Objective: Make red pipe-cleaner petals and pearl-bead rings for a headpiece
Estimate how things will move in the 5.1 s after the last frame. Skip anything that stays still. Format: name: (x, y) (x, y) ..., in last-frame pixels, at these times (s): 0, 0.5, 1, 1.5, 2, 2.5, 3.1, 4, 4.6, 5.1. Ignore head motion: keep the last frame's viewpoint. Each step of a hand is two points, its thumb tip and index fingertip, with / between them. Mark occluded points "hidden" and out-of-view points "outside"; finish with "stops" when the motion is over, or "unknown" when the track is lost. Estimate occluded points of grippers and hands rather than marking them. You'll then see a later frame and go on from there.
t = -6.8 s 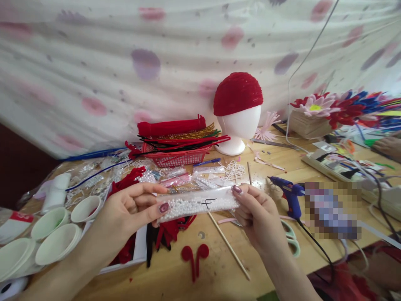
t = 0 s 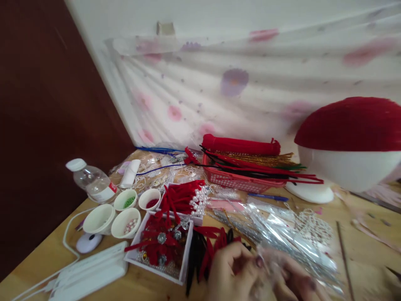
clear plastic bag of white beads: (266, 274) (263, 298) (254, 274) (255, 255) (258, 293) (268, 298) outside (255, 297) (256, 275) (254, 272)
left hand: (266, 258)/(260, 276) (264, 278)/(264, 268) (262, 262)/(252, 263) (256, 259)/(262, 268) (237, 246)/(240, 245) (255, 272)/(266, 299) (243, 264)/(252, 292) (235, 251)/(244, 267) (240, 246)/(247, 254) unknown

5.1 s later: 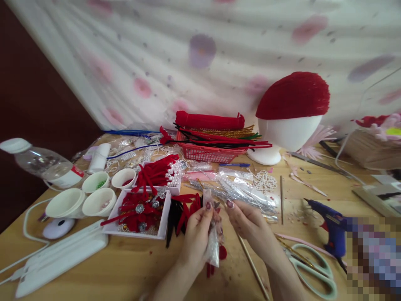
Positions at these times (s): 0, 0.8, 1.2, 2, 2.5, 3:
clear plastic bag of white beads: (217, 213) (216, 211) (215, 212) (213, 198) (214, 209) (215, 214)
right hand: (228, 201)/(235, 221) (224, 210)/(228, 226) (228, 212)/(235, 228) (223, 212)/(231, 226) (225, 212)/(229, 229) (231, 224)/(241, 238)

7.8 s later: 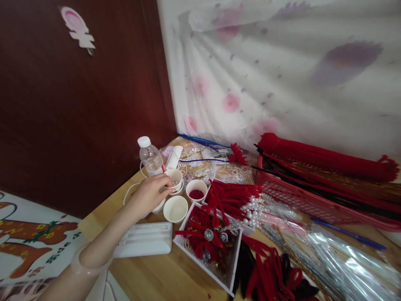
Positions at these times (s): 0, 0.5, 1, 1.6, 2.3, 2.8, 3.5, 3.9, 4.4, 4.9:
white paper cup: (175, 209) (175, 210) outside outside outside stops
left hand: (174, 185)/(171, 192) (165, 223)/(176, 226) outside outside unknown

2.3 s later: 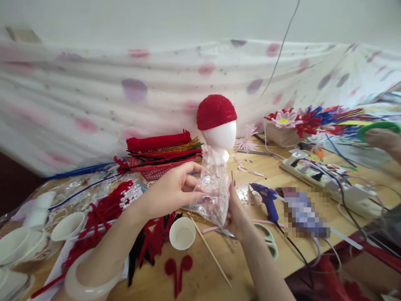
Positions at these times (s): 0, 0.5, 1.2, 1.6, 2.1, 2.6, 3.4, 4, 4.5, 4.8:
clear plastic bag of white beads: (212, 188) (191, 198) (184, 201) (183, 202) (184, 200) (182, 200) (180, 199) stops
left hand: (207, 196)/(206, 177) (186, 220)/(192, 217) (187, 228)/(191, 214) (187, 229)/(192, 215) (187, 226)/(193, 214) (188, 226)/(193, 213) (187, 224)/(194, 214) (187, 223)/(195, 217) (185, 221)/(193, 220) (186, 222)/(193, 220)
right hand: (229, 178)/(211, 198) (209, 192)/(212, 208) (200, 185)/(207, 200) (199, 185)/(207, 200) (198, 184)/(209, 200) (196, 183)/(209, 200) (190, 186)/(207, 200) (186, 190)/(205, 201) (207, 186)/(206, 191) (204, 198)/(205, 195)

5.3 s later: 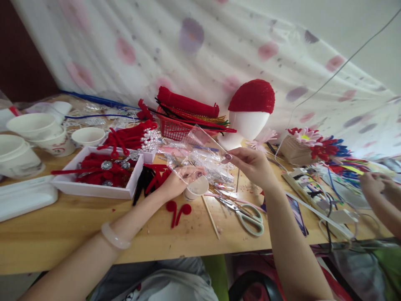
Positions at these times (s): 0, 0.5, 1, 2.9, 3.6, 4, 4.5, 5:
left hand: (203, 174)/(207, 177) (202, 171)/(204, 174) (195, 180)/(193, 172) (201, 187)/(200, 189) (198, 172)/(201, 174) (204, 177)/(203, 178) (203, 175)/(201, 180) (207, 177)/(203, 180)
right hand: (227, 156)/(224, 158) (228, 154)/(226, 161) (240, 156)/(239, 163) (221, 165)/(213, 169) (213, 175)/(212, 179) (209, 182)/(206, 186) (210, 180)/(208, 185) (212, 183)/(209, 187)

